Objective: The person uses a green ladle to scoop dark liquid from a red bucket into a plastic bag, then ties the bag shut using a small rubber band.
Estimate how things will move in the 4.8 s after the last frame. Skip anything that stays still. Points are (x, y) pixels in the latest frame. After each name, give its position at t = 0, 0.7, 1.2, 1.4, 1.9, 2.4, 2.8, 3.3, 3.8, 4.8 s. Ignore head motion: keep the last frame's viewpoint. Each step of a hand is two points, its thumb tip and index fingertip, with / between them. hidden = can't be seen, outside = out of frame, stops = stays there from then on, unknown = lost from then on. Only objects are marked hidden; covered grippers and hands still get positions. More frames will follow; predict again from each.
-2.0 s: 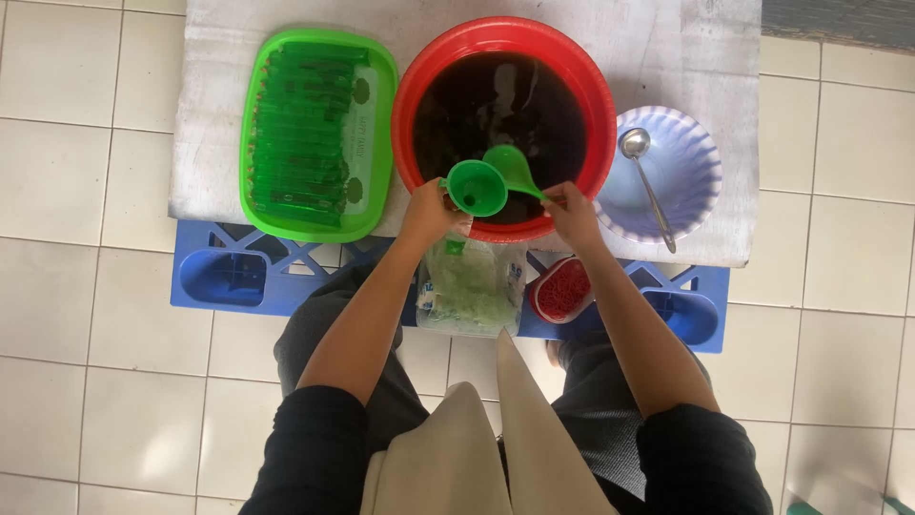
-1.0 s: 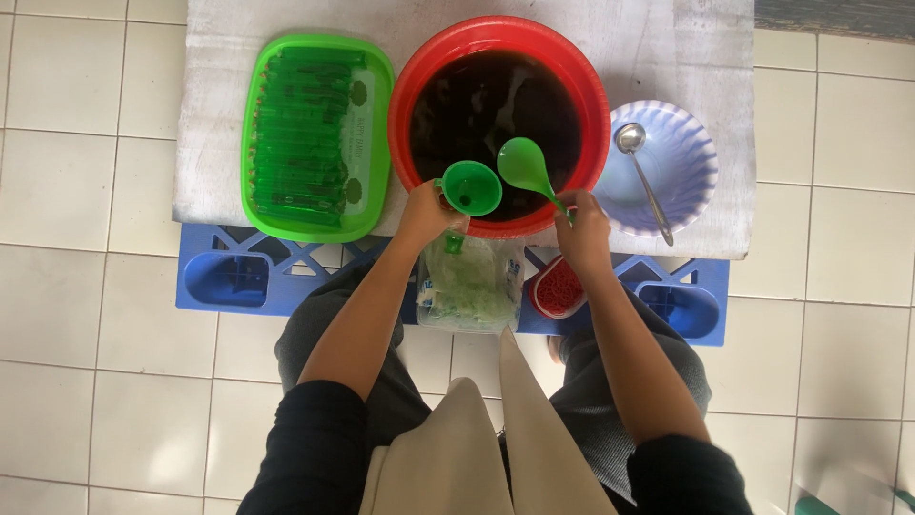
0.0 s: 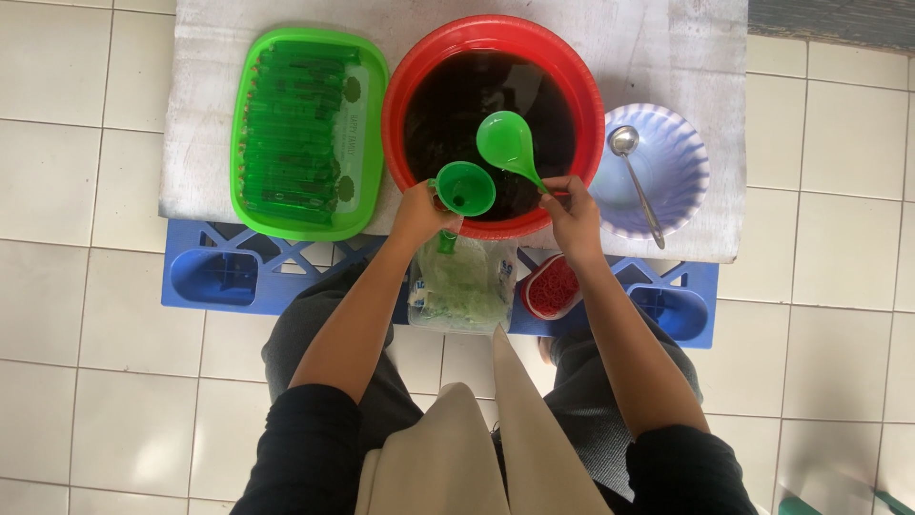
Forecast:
green plastic ladle: (513, 149) (523, 162) (505, 200) (508, 167) (495, 166) (524, 187) (506, 187) (517, 157) (527, 159) (517, 142)
right hand: (547, 198)/(544, 184) (551, 203)/(552, 190) (527, 224)/(524, 216) (539, 203)/(537, 195) (544, 203)/(538, 194) (556, 212)/(554, 205) (537, 213)/(534, 209) (558, 198)/(554, 187) (561, 198)/(558, 187) (554, 188)/(548, 178)

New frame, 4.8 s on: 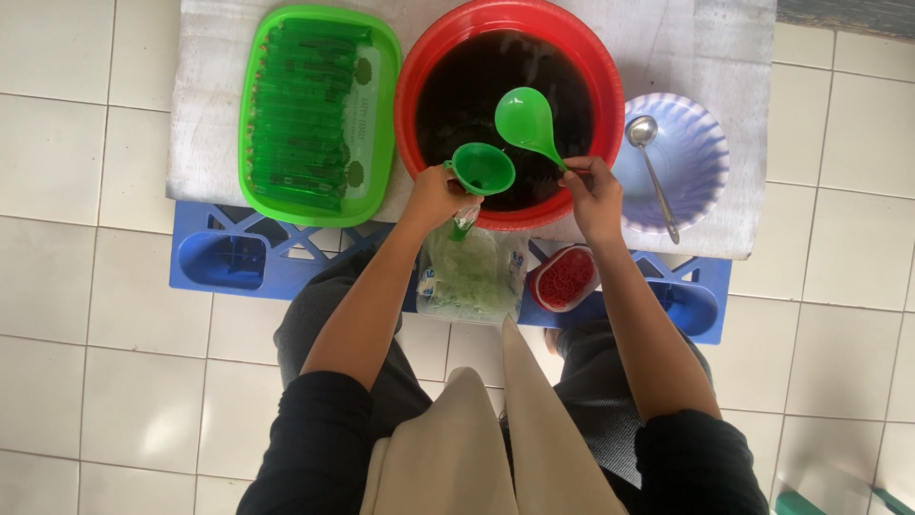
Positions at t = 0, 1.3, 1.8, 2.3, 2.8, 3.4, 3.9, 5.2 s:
green plastic ladle: (533, 127) (523, 165) (524, 145) (541, 159) (523, 184) (530, 142) (534, 139) (515, 149)
right hand: (571, 176)/(565, 165) (554, 196)/(552, 191) (571, 186)/(566, 176) (577, 191)/(574, 184) (550, 206)/(545, 202) (575, 185)/(569, 176) (578, 181)/(572, 174) (563, 193)/(557, 181)

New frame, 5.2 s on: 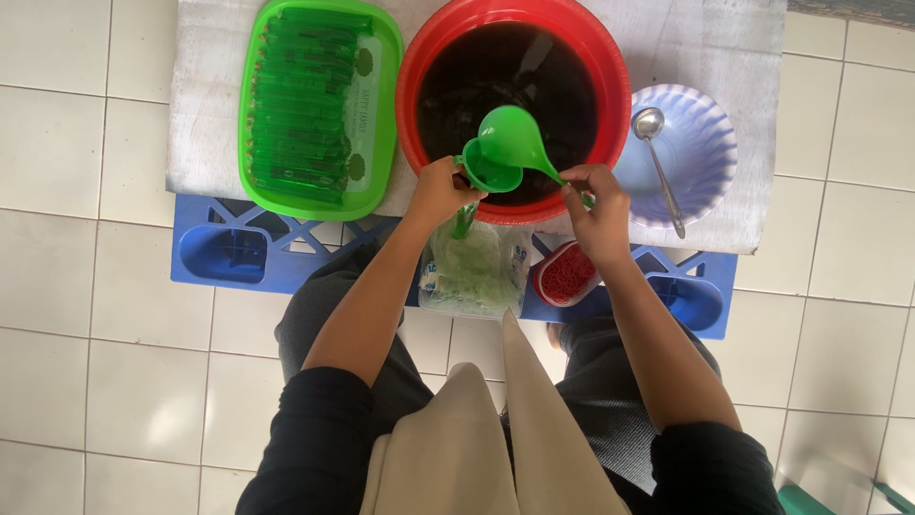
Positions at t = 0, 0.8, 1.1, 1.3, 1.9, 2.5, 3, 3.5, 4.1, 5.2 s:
green plastic ladle: (520, 143) (530, 187) (525, 170) (526, 138) (511, 160) (529, 176) (514, 229) (492, 274) stops
green plastic funnel: (490, 169) (492, 168) (490, 166) (492, 168) (487, 173) (483, 169) (477, 193) (475, 242) (522, 250) (467, 267)
narrow plastic bag: (465, 220) (467, 223) (465, 222) (465, 222) (464, 222) (464, 220) (466, 237) (463, 250) (460, 266) (480, 251)
left hand: (487, 192)/(474, 182) (486, 196)/(479, 178) (485, 194)/(479, 177) (485, 198)/(478, 180) (486, 196)/(479, 178) (476, 200)/(476, 181) (482, 217)/(464, 204) (472, 251)/(458, 243) (461, 250)/(465, 249) (476, 243)/(483, 244)
right hand: (568, 188)/(562, 176) (557, 206)/(553, 201) (553, 197)/(548, 190) (563, 178)/(558, 169) (560, 191)/(555, 178) (564, 208)/(560, 197) (547, 244)/(546, 233) (505, 274)/(533, 233) (528, 271)/(534, 264) (551, 269)/(559, 261)

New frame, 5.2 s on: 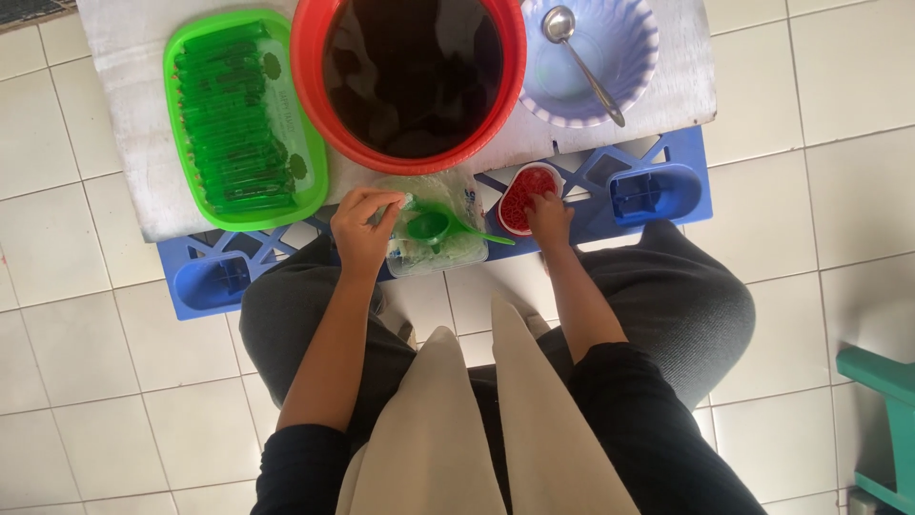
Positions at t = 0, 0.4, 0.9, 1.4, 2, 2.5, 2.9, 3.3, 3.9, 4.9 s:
narrow plastic bag: (405, 202) (402, 194) (402, 219) (399, 259) (380, 293) (374, 308) (400, 301) (419, 315) (417, 311) (389, 308)
small red rubber band: hidden hidden (526, 203) (450, 226) hidden hidden hidden hidden hidden (437, 272)
left hand: (400, 196)/(403, 194) (391, 196)/(393, 194) (385, 210)/(387, 209) (396, 238)/(395, 234) (355, 271)/(341, 254) (376, 292)/(373, 271) (390, 287)/(392, 282) (413, 299)/(412, 293) (415, 300)/(413, 295) (385, 287)/(382, 280)
right hand: (526, 207)/(532, 197) (531, 206)/(532, 205) (527, 191)/(528, 185) (454, 226)/(451, 221) (388, 251)/(391, 253) (382, 273)/(383, 270) (396, 278)/(396, 262) (401, 283)/(398, 271) (402, 277)/(406, 268) (455, 254)/(440, 274)

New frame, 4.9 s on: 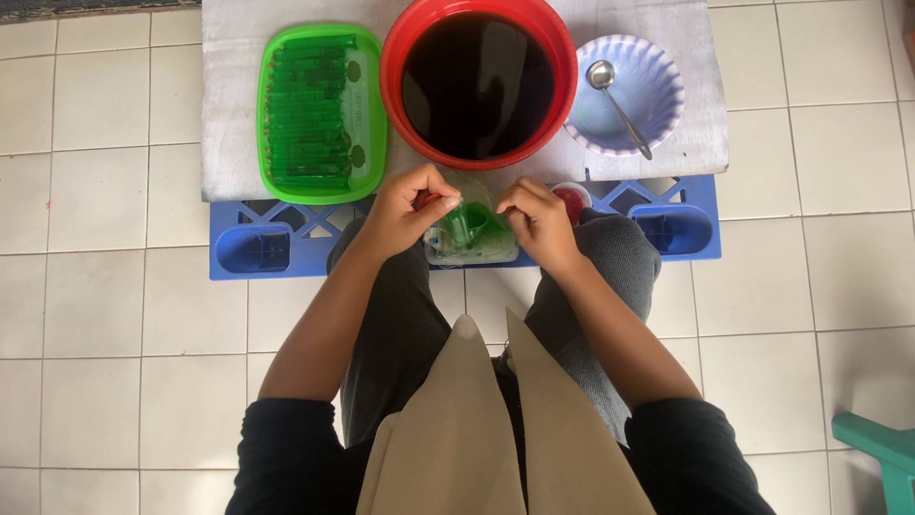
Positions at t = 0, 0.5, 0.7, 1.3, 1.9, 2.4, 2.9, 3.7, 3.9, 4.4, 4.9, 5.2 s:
narrow plastic bag: (457, 223) (478, 191) (474, 196) (469, 194) (472, 230) (473, 231) (470, 210) (603, 299) (464, 239) (449, 209) (489, 102) (518, 245)
small red rubber band: (495, 213) (477, 218) (470, 220) (447, 227) (488, 189) (494, 207) (494, 175) (525, 174) (533, 174) (557, 174) (558, 164) (560, 163)
left hand: (460, 202)/(456, 199) (481, 162)/(480, 160) (484, 165)/(484, 165) (475, 172)/(470, 169) (489, 215)/(489, 213) (485, 226)/(485, 224) (476, 182)/(477, 184) (570, 260)/(571, 263) (549, 186)/(546, 180) (551, 163)/(549, 161) (546, 150)/(548, 150) (548, 149)/(550, 149)
right hand: (512, 201)/(498, 213) (474, 191)/(483, 177) (467, 188)/(479, 178) (453, 225)/(454, 226) (486, 211)/(492, 205) (507, 193)/(510, 192) (507, 196)/(530, 138) (488, 249)/(489, 248) (539, 193)/(536, 194) (560, 193)/(555, 195) (579, 201)/(571, 203) (546, 191)/(541, 195)

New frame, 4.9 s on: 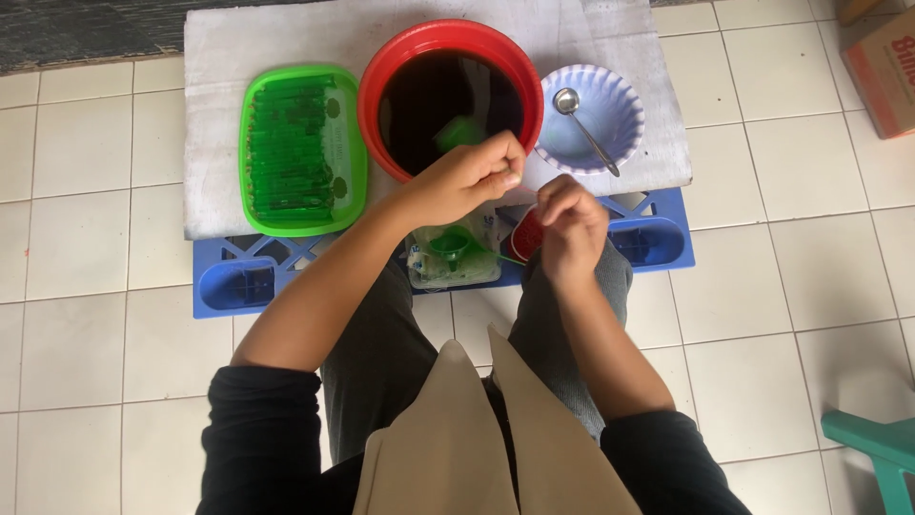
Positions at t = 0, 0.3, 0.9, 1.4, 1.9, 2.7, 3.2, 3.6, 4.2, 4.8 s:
narrow plastic bag: (460, 136) (497, 267) (518, 139) (527, 214) (510, 220) (501, 260) (499, 267) (484, 267) (457, 262) (463, 258)
small red rubber band: (529, 189) (531, 188) (535, 185) (539, 183) (508, 209) (498, 219) hidden hidden hidden hidden
left hand: (516, 177)/(518, 176) (518, 176)/(520, 176) (497, 186)/(501, 181) (520, 227)/(520, 223) (509, 234)/(509, 232) (495, 208)/(490, 212) (481, 236)/(500, 241) (480, 246)/(472, 255) (452, 249)/(456, 254) (449, 247)/(441, 248)
right hand: (552, 222)/(544, 224) (521, 214)/(517, 219) (557, 209)/(559, 207) (531, 187)/(552, 160) (510, 197)/(520, 169) (489, 233)/(512, 210) (479, 254)/(503, 222) (475, 265)/(499, 235) (467, 248)/(463, 248) (478, 252)/(475, 253)

